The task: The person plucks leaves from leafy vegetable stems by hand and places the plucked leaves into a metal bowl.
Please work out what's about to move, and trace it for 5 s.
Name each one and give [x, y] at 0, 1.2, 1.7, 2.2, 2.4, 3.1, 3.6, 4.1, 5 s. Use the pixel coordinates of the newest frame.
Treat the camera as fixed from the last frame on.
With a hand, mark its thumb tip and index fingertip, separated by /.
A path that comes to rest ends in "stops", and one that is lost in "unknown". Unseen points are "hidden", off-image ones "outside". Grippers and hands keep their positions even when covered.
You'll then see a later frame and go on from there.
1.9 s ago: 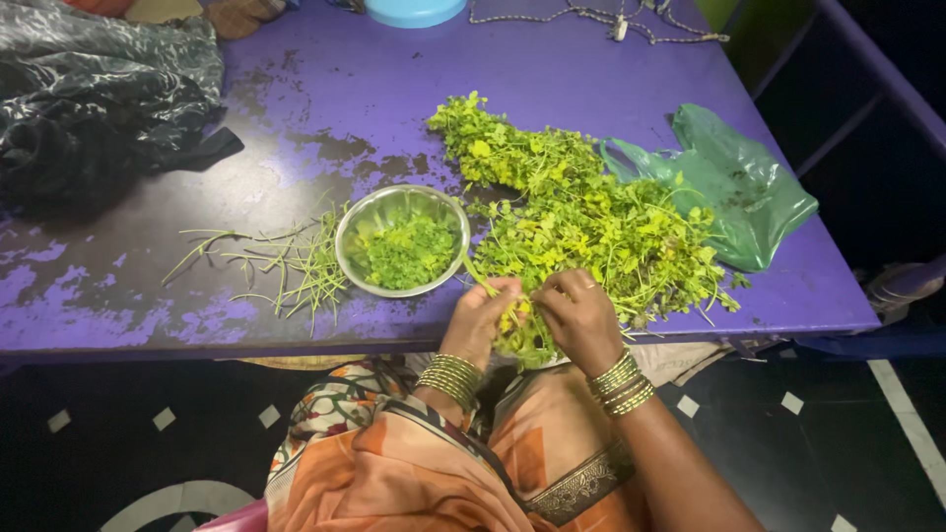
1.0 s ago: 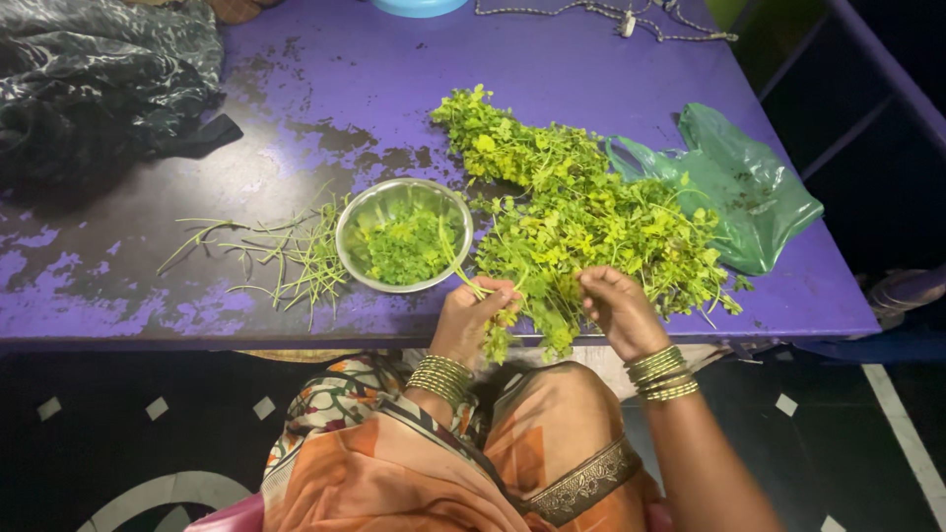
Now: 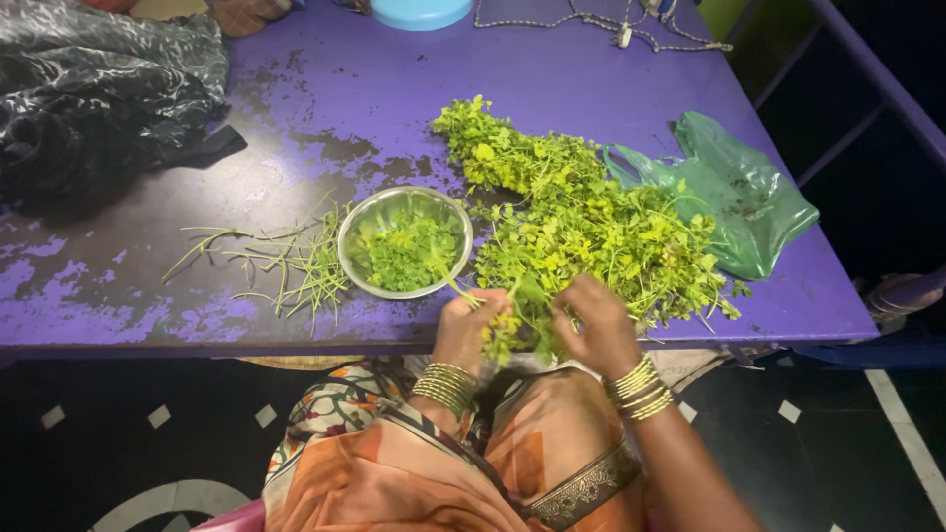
coriander sprig with thick stem and yellowing leaves: [503, 318] [520, 329] [503, 325] [523, 330] [525, 330] [506, 334] [504, 336] [498, 333] [493, 328]
left hand: [499, 297]/[503, 296] [528, 312]/[534, 314] [497, 302]/[501, 309] [524, 323]/[524, 329] [530, 323]/[530, 329] [503, 312]/[508, 318] [506, 317]/[510, 322] [498, 309]/[503, 319] [496, 301]/[501, 308]
right hand: [558, 307]/[561, 305] [547, 300]/[547, 303] [570, 300]/[565, 303] [544, 318]/[547, 315] [549, 315]/[549, 312] [632, 276]/[632, 270] [573, 286]/[562, 290] [551, 314]/[546, 315] [556, 305]/[547, 307]

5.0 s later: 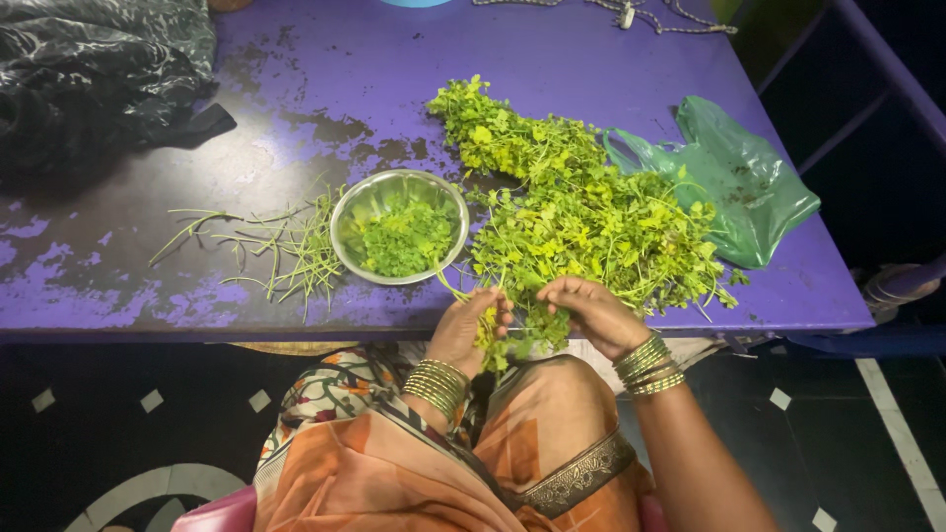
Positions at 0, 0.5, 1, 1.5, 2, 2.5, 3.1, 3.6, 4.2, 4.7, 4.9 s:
coriander sprig with thick stem and yellowing leaves: [491, 318] [492, 321] [479, 313] [486, 294] [493, 287] [501, 297] [521, 314] [514, 320] [528, 320] [509, 330] [500, 329]
small handful of plucked coriander leaves: [553, 322] [547, 337] [557, 320] [612, 280] [589, 299] [575, 303] [566, 308] [614, 307] [569, 312] [571, 314] [590, 297]
left hand: [494, 290]/[499, 298] [492, 291]/[497, 296] [469, 278]/[479, 283] [445, 262]/[492, 258] [465, 264]/[495, 243] [467, 279]/[500, 263] [520, 302]/[526, 294] [504, 283]/[531, 284] [515, 289]/[535, 289] [497, 274]/[521, 281] [494, 274]/[514, 283]
right hand: [555, 294]/[546, 296] [537, 331]/[531, 331] [560, 300]/[560, 306] [632, 263]/[624, 266] [606, 255]/[594, 273] [539, 305]/[534, 295] [542, 307]/[543, 298] [603, 281]/[602, 284] [550, 300]/[537, 304] [560, 295]/[556, 298] [582, 274]/[578, 277]

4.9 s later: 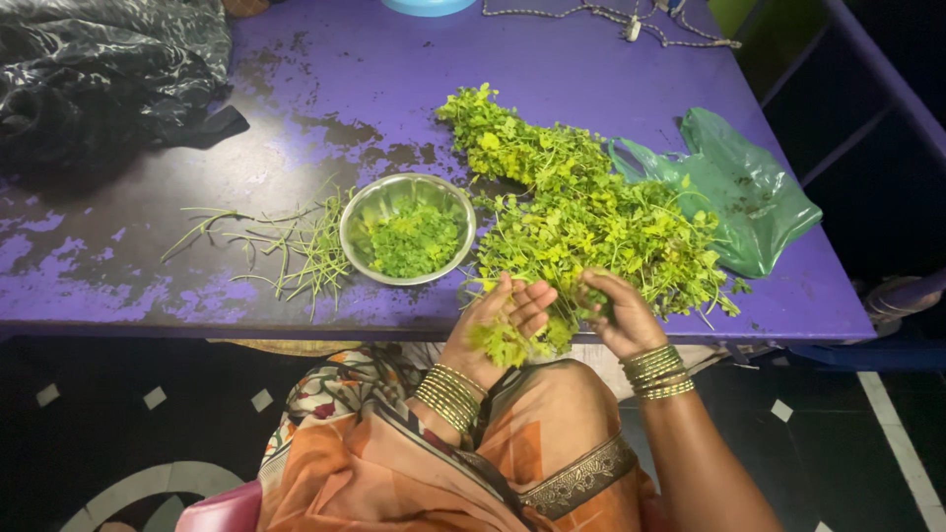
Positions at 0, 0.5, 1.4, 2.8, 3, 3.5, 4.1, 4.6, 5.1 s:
coriander sprig with thick stem and yellowing leaves: [506, 331] [514, 334] [299, 206] [304, 215] stops
small handful of plucked coriander leaves: [596, 301] [612, 298] [622, 311] hidden hidden hidden hidden hidden hidden
left hand: [502, 276]/[521, 285] [516, 284]/[540, 295] [318, 189]/[278, 187] [505, 309]/[520, 308] [508, 308]/[524, 305] [505, 310]/[523, 310] [502, 315]/[519, 316] stops
right hand: [588, 279]/[584, 282] [612, 273]/[610, 276] [616, 280]/[619, 286] [347, 211]/[340, 210] [338, 221]/[332, 220] [337, 200]/[339, 201] [359, 200]/[359, 196] [375, 216]/[378, 213] [353, 174]/[353, 172]

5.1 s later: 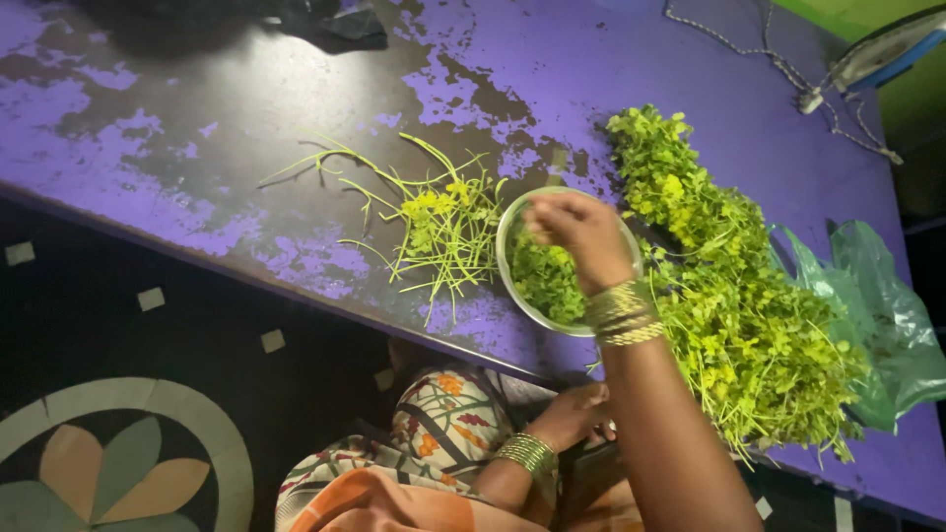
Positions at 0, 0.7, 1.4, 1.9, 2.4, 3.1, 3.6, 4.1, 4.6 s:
thin coriander sprig: hidden hidden hidden [700, 411] [698, 420] [689, 417] [708, 424] [694, 422] [722, 445]
left hand: [618, 402]/[624, 408] [603, 407]/[611, 412] [656, 369]/[634, 367] [681, 392]/[682, 396] [703, 416]/[696, 415] [685, 397]/[684, 403] [721, 416]/[711, 417] [679, 392]/[686, 403] [726, 452]/[709, 450]
right hand: [543, 206]/[535, 198] [780, 415]/[777, 409] [764, 425]/[756, 417] [744, 409]/[722, 403] [704, 420]/[692, 408] [711, 418]/[704, 420] [725, 408]/[693, 409] [720, 420]/[711, 418] [791, 400]/[759, 397]

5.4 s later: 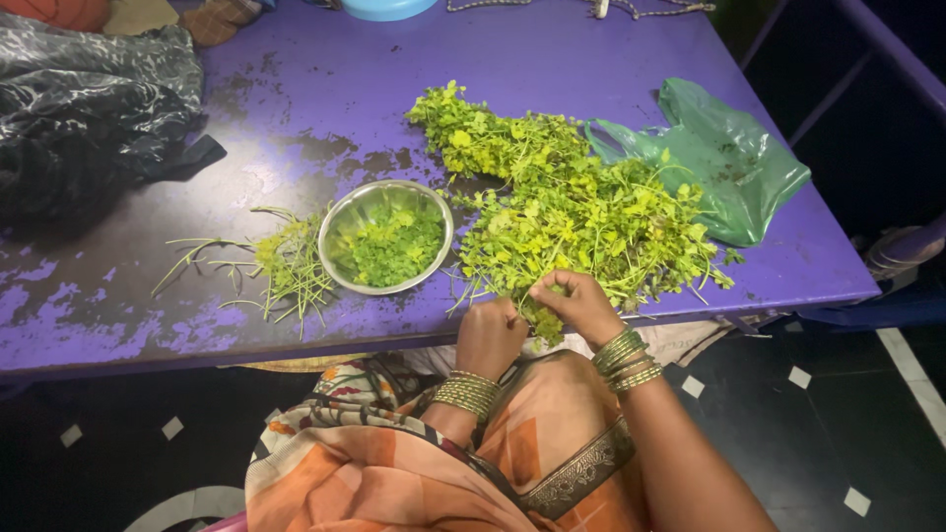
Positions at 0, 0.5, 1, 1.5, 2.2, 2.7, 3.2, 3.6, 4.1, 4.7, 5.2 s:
thin coriander sprig: [523, 300] [519, 307] [508, 297] [481, 252] [390, 248] [278, 230] hidden hidden hidden hidden hidden
small handful of plucked coriander leaves: [548, 313] [542, 319] [536, 325] [522, 305] [549, 325] [556, 320] [469, 254] [369, 239] hidden hidden hidden
tangled clump of leafy coriander stems: hidden hidden hidden hidden hidden hidden hidden [514, 186] [551, 190] [542, 146] [532, 224]
left hand: [517, 317]/[510, 322] [524, 302]/[522, 304] [493, 284]/[499, 286] [487, 254]/[493, 254] [402, 258]/[406, 260] [277, 236]/[278, 223] [430, 321]/[451, 326] [423, 320]/[450, 321] [428, 318]/[458, 321] stops
right hand: [533, 292]/[535, 298] [521, 310]/[518, 315] [524, 295]/[520, 300] [538, 272]/[511, 294] [541, 295]/[538, 297] [557, 292]/[554, 295] [453, 253]/[447, 249] [379, 253]/[368, 233] [565, 172]/[561, 166] [568, 133]/[572, 134] [602, 239]/[605, 227]

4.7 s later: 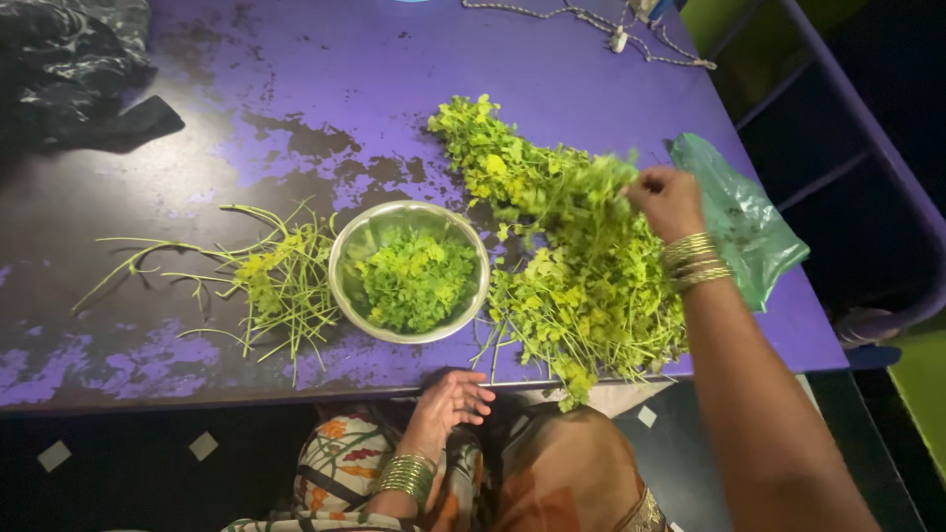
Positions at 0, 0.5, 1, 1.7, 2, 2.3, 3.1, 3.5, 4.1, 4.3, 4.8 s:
long slender coriander sprig with few leaves: hidden hidden hidden hidden hidden [674, 370] [721, 337] [427, 173] [208, 171] [233, 206] [268, 218]
tangled clump of leafy coriander stems: [594, 199] [579, 285] [570, 295] [576, 304] [569, 316] [569, 316] hidden hidden hidden hidden hidden
left hand: [450, 375]/[480, 379] [449, 376]/[478, 380] [451, 379]/[480, 381] [454, 382]/[483, 384] [450, 384]/[480, 388] [447, 384]/[476, 390] [469, 380]/[494, 384] [499, 403]/[525, 413] [472, 426]/[491, 443] [363, 380]/[377, 384] [315, 326]/[331, 314]
right hand: [627, 192]/[630, 194] [661, 317]/[664, 304] [584, 313]/[586, 307] [610, 325]/[618, 304] [647, 355]/[654, 339] [686, 362]/[693, 347] [750, 330]/[769, 310] [443, 182]/[460, 146] [208, 172]/[217, 131] [240, 199]/[240, 156] [280, 226]/[290, 203]

